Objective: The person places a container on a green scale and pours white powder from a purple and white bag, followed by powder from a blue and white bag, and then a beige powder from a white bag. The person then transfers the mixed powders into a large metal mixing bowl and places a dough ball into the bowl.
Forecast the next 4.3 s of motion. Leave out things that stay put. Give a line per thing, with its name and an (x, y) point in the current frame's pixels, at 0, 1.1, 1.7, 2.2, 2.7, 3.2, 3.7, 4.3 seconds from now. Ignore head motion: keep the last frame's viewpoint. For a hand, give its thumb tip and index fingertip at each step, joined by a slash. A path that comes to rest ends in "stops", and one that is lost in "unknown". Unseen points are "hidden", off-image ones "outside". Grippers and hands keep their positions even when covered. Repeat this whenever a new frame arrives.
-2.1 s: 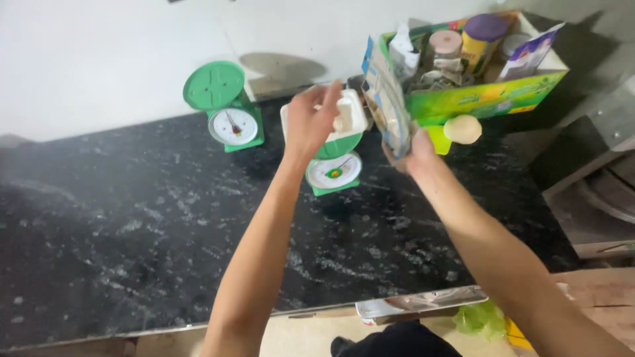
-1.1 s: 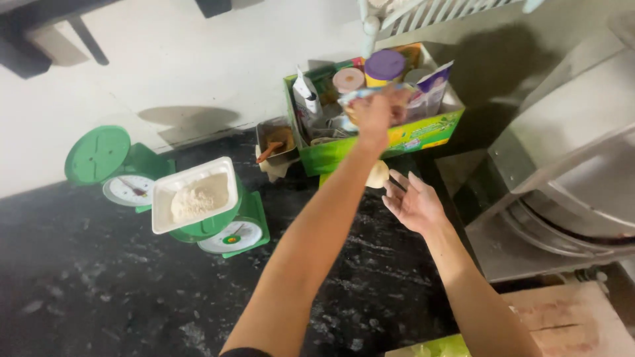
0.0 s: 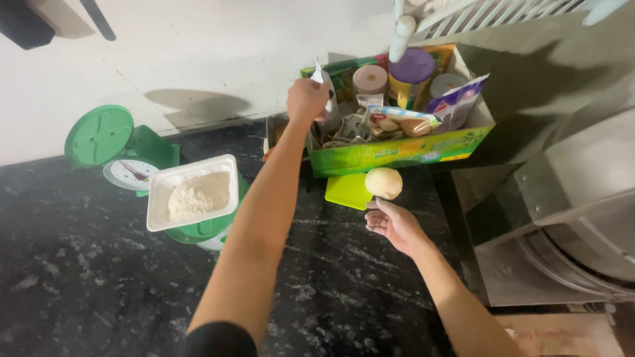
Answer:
white powder bag: (324, 94) (327, 98) (282, 171) (262, 182) (262, 180) (259, 180) (249, 184) (243, 161)
white foam container: (192, 192) (192, 192) (192, 192) (202, 179) (196, 187) (189, 197) (184, 202) (184, 202)
left hand: (329, 88)/(328, 97) (309, 61)/(298, 76) (134, 167)/(137, 188) (160, 196)/(174, 196) (155, 201)/(171, 202) (149, 207)/(165, 208) (162, 287)/(176, 298) (179, 285)/(181, 305)
right hand: (377, 201)/(367, 204) (371, 181)/(344, 186) (302, 184)/(281, 173) (280, 190)/(262, 188) (281, 189)/(265, 185) (276, 193)/(266, 185) (258, 193)/(244, 164) (247, 160)/(255, 141)

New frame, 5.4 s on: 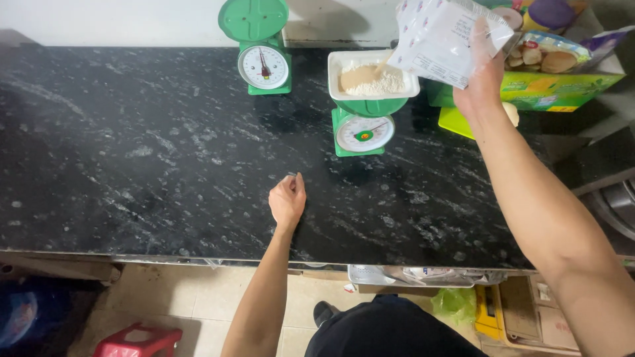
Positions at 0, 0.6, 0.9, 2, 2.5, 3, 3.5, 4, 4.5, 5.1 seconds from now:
white powder bag: (446, 42) (445, 51) (447, 52) (440, 56) (441, 56) (443, 57) (441, 59) (443, 60) stops
right hand: (479, 28)/(470, 18) (477, 32)/(465, 28) (477, 32)/(465, 29) (468, 37)/(461, 36) (471, 38)/(466, 35) (472, 38)/(465, 38) (468, 39)/(468, 37) (471, 37)/(470, 41) (472, 39)/(471, 44) (474, 41)/(477, 44)

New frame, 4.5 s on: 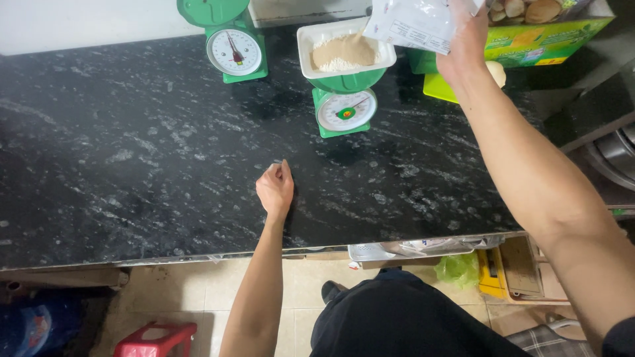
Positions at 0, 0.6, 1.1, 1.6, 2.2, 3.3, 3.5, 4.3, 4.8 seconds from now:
white powder bag: (419, 21) (422, 22) (423, 24) (431, 31) (449, 43) outside outside outside hidden
white foam container: (345, 48) (345, 48) (345, 48) (345, 48) (345, 48) (345, 48) (345, 48) (352, 41) (540, 77)
left hand: (284, 162)/(285, 180) (284, 162)/(284, 180) (284, 162)/(284, 181) (277, 152)/(286, 161) outside/(410, 24) outside outside (307, 44)/(310, 45) (485, 58)/(484, 60)
right hand: outside outside outside/(443, 7) (480, 13)/(442, 1) (463, 57)/(433, 55) (508, 66)/(476, 69) (483, 50)/(454, 56) (395, 41)/(395, 44) (607, 90)/(586, 98)

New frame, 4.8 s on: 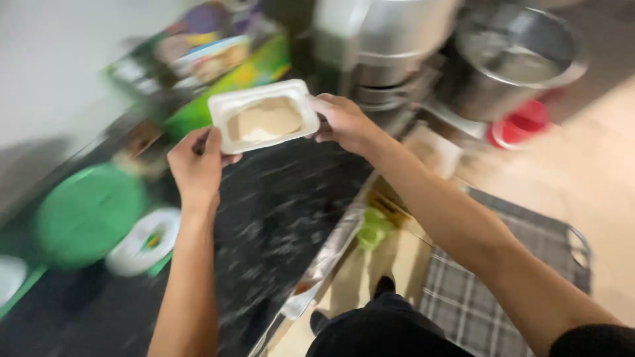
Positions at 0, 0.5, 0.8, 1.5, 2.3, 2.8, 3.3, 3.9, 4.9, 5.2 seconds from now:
white foam container: (264, 117) (508, 67) (536, 63) (568, 53) (540, 53) (534, 46) (545, 47) (540, 47) outside outside
left hand: (217, 131)/(220, 130) (467, 60)/(466, 64) (512, 44)/(504, 48) outside outside outside outside outside (469, 47)/(465, 51) (418, 58)/(413, 58)
right hand: (306, 98)/(305, 105) (546, 66)/(533, 68) (566, 71)/(554, 71) (585, 61)/(581, 63) (555, 55)/(561, 52) (545, 48)/(543, 34) (542, 44)/(544, 32) (546, 58)/(561, 43) outside outside

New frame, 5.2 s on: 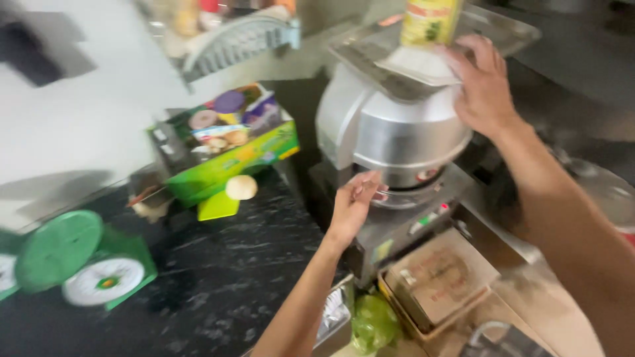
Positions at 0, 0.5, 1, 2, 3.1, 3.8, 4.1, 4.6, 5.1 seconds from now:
white foam container: (422, 65) (408, 72) (417, 67) stops
lime green dough scraper: (217, 206) (217, 206) (217, 206) (215, 202) (277, 190) (250, 198) (259, 198) (224, 219) (277, 223)
dough ball: (241, 187) (241, 187) (241, 187) (241, 187) (241, 187) (230, 192) (209, 218) (202, 220) (239, 210)
left hand: (377, 178)/(382, 174) (360, 172)/(365, 167) (311, 190)/(274, 178) (232, 217)/(216, 206) (217, 216)/(208, 209) (236, 192)/(213, 186) (222, 213)/(194, 210) (215, 216)/(191, 209) (221, 202)/(239, 197)
right hand: (464, 96)/(439, 48) (444, 92)/(416, 55) unknown

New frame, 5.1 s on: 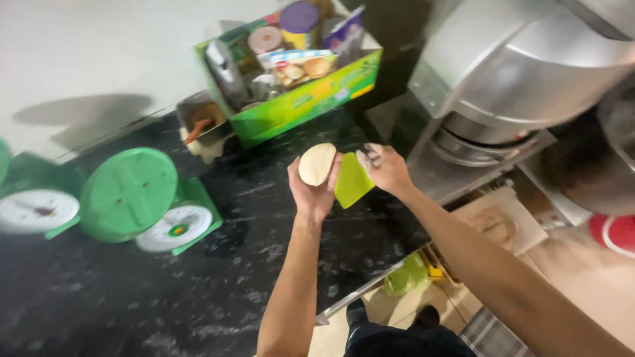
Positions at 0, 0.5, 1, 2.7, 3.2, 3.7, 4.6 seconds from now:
dough ball: (317, 164) (468, 152) outside outside stops
left hand: (299, 154)/(317, 149) (449, 136)/(477, 154) (610, 107)/(601, 120) outside outside outside outside
right hand: (364, 158)/(365, 145) (456, 176)/(484, 125) outside unknown

